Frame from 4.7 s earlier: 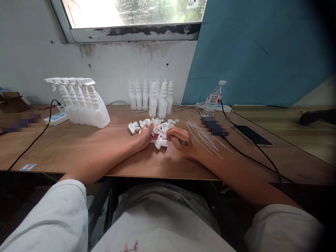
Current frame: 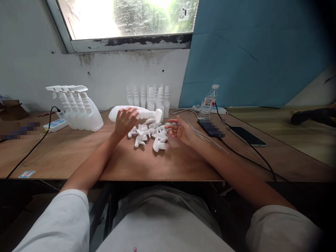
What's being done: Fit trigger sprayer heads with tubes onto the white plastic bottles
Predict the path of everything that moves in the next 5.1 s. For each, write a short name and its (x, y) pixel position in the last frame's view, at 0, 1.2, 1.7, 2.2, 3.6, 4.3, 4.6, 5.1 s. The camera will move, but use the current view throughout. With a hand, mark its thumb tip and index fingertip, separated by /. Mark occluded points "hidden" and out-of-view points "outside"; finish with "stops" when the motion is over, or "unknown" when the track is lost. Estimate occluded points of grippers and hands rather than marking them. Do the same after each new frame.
thin metal pick tool: (175, 124) (202, 110) (229, 94) (203, 101) (187, 108) (199, 112) (186, 124) (184, 129)
white plastic bottle: (129, 114) (132, 122) (137, 107) (142, 107) stops
white trigger sprayer head: (158, 116) (195, 109) (206, 106) (190, 115) (180, 159) (170, 150) (166, 148) (157, 134)
thin white dip tube: hidden (171, 109) (184, 81) (165, 94) (195, 141) hidden hidden hidden
left hand: (135, 118)/(139, 113) (142, 117)/(143, 109) (139, 103)/(135, 99) (144, 98)/(140, 97) (179, 159)/(176, 161) (179, 158)/(180, 147) (175, 153)/(174, 146) (160, 139)/(161, 130)
right hand: (177, 116)/(170, 122) (188, 113)/(188, 113) (201, 105)/(207, 101) (184, 114)/(188, 111) (183, 115)/(186, 123) (189, 111)/(196, 115) (198, 109)/(186, 121) (175, 130)/(177, 131)

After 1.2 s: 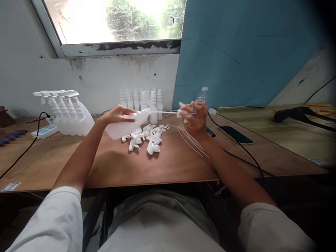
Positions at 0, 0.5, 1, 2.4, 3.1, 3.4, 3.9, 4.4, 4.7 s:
thin metal pick tool: (192, 112) (216, 97) (193, 103) (178, 110) (190, 114) (177, 126) (176, 132) (170, 145) (172, 139)
white plastic bottle: (125, 126) (131, 111) (136, 111) stops
white trigger sprayer head: (185, 112) (196, 108) (181, 117) (173, 162) (162, 152) (159, 151) (150, 137) (147, 136) (147, 136)
thin white dip tube: (163, 112) (174, 85) (157, 98) (188, 142) hidden hidden hidden hidden hidden
left hand: (135, 120)/(136, 113) (133, 106)/(128, 102) (137, 102)/(133, 101) (173, 161)/(170, 163) (172, 161)/(173, 149) (169, 155)/(167, 148) (154, 141)/(154, 132) (154, 138)/(151, 131) (155, 137)/(152, 132)
right hand: (180, 116)/(179, 115) (192, 107)/(197, 104) (176, 116)/(180, 113) (175, 118)/(179, 125) (181, 113)/(188, 117) (188, 112)/(178, 123) (167, 133)/(170, 133) (159, 143)/(166, 147) (162, 137)/(165, 141)

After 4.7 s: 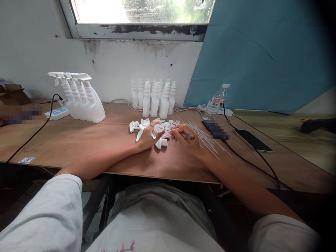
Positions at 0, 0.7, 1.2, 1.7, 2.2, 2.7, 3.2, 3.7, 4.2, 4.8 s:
thin metal pick tool: (184, 135) (181, 137) (185, 133) (186, 127) (184, 125) (177, 129) (184, 115) (189, 122) (188, 123) (187, 123)
left hand: (165, 131)/(162, 126) (164, 130)/(159, 126) (166, 133)/(165, 130) (167, 135)/(165, 133) (167, 135)/(166, 133) (167, 135)/(166, 133) (163, 131)/(162, 123) (160, 144)/(160, 125) (160, 146)/(162, 128) (104, 99)/(97, 94)
right hand: (174, 131)/(176, 136) (172, 133)/(173, 135) (179, 127)/(180, 134) (180, 122)/(183, 130) (180, 119)/(179, 126) (177, 121)/(174, 128) (191, 114)/(185, 115) (193, 117)/(186, 120) (192, 118)/(184, 121) (190, 118)/(183, 121)

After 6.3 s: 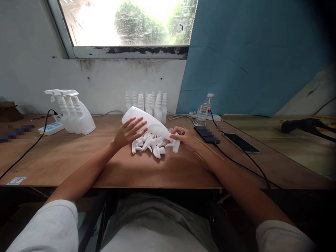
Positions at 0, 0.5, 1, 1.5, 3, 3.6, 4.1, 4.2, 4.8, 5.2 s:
thin metal pick tool: (180, 133) (183, 118) hidden hidden hidden hidden hidden hidden (177, 132) (179, 137)
white plastic bottle: (144, 122) (144, 130) (122, 112) (131, 112) (129, 107) (129, 107) (129, 107) hidden hidden hidden
white trigger sprayer head: (175, 142) (179, 129) (201, 122) (193, 125) (168, 147) (160, 158) (162, 146) (162, 146) (150, 135) (150, 135)
thin white dip tube: hidden hidden (186, 93) (176, 101) (190, 113) (196, 137) hidden hidden hidden hidden
left hand: (141, 132)/(148, 130) (144, 136)/(148, 125) (118, 117)/(115, 109) (131, 118)/(126, 112) (169, 143)/(164, 143) (167, 154)/(162, 153) (161, 147)/(162, 141) (160, 147)/(162, 142) (152, 135)/(148, 132) (154, 137)/(151, 132)
right hand: (170, 136)/(173, 135) (173, 133)/(173, 132) (196, 118)/(205, 117) (188, 122)/(193, 119) (171, 137)/(173, 142) (179, 128)/(179, 132) (193, 123)/(200, 132) (192, 122)/(200, 130) (181, 131)/(175, 130) (174, 138)/(170, 137)

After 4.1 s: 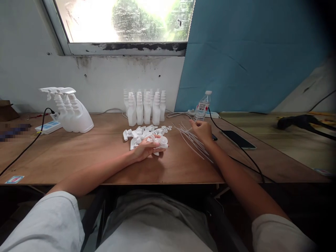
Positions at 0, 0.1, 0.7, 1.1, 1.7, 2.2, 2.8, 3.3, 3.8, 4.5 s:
thin metal pick tool: hidden hidden (175, 129) (177, 134) (176, 137) (170, 140) (171, 142) (171, 142) (171, 143) (180, 130)
white trigger sprayer head: (160, 143) (160, 143) (148, 132) (149, 132) (147, 131) (144, 129) (145, 130) (147, 132) (144, 131) (142, 132)
left hand: (159, 144)/(161, 138) (158, 145)/(160, 139) (150, 133)/(147, 130) (153, 134)/(150, 130) (153, 132)/(150, 129) (147, 125)/(145, 127) (146, 123)/(146, 128) (149, 125)/(149, 130) (150, 127)/(145, 129) (145, 135)/(147, 128)
right hand: (191, 120)/(198, 129) (190, 119)/(198, 127) (179, 128)/(174, 128) (172, 135)/(168, 134) (170, 136)/(165, 138) (165, 139)/(158, 139) (166, 140)/(159, 139) (166, 141)/(159, 140) (166, 140)/(160, 139) (174, 129)/(174, 129)

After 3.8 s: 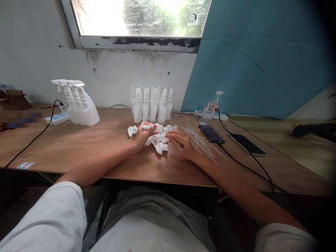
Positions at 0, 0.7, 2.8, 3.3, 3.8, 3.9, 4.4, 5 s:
thin metal pick tool: (177, 142) (186, 130) (185, 130) (186, 130) (186, 129) (187, 129) (187, 129) (182, 133)
white plastic bottle: (90, 111) (90, 111) (105, 112) (109, 112) (114, 112) (114, 112) (136, 113) (147, 117)
white trigger sprayer head with tube: (78, 85) (78, 85) (95, 85) (100, 85) (106, 86) (106, 85) (165, 122) (175, 141)
white spray bottle with trigger: (79, 106) (79, 106) (96, 105) (101, 106) (107, 107) stops
white spray bottle with trigger: (72, 106) (72, 106) (91, 103) (95, 101) (102, 98) stops
left hand: (156, 125)/(151, 127) (150, 132)/(152, 125) (83, 108)/(94, 109) unknown
right hand: (172, 139)/(165, 138) (180, 129)/(180, 128) (180, 129)/(179, 128) (181, 128)/(179, 128) (182, 127)/(180, 128) (183, 125)/(180, 127) (185, 124)/(180, 128) (168, 137)/(174, 136)

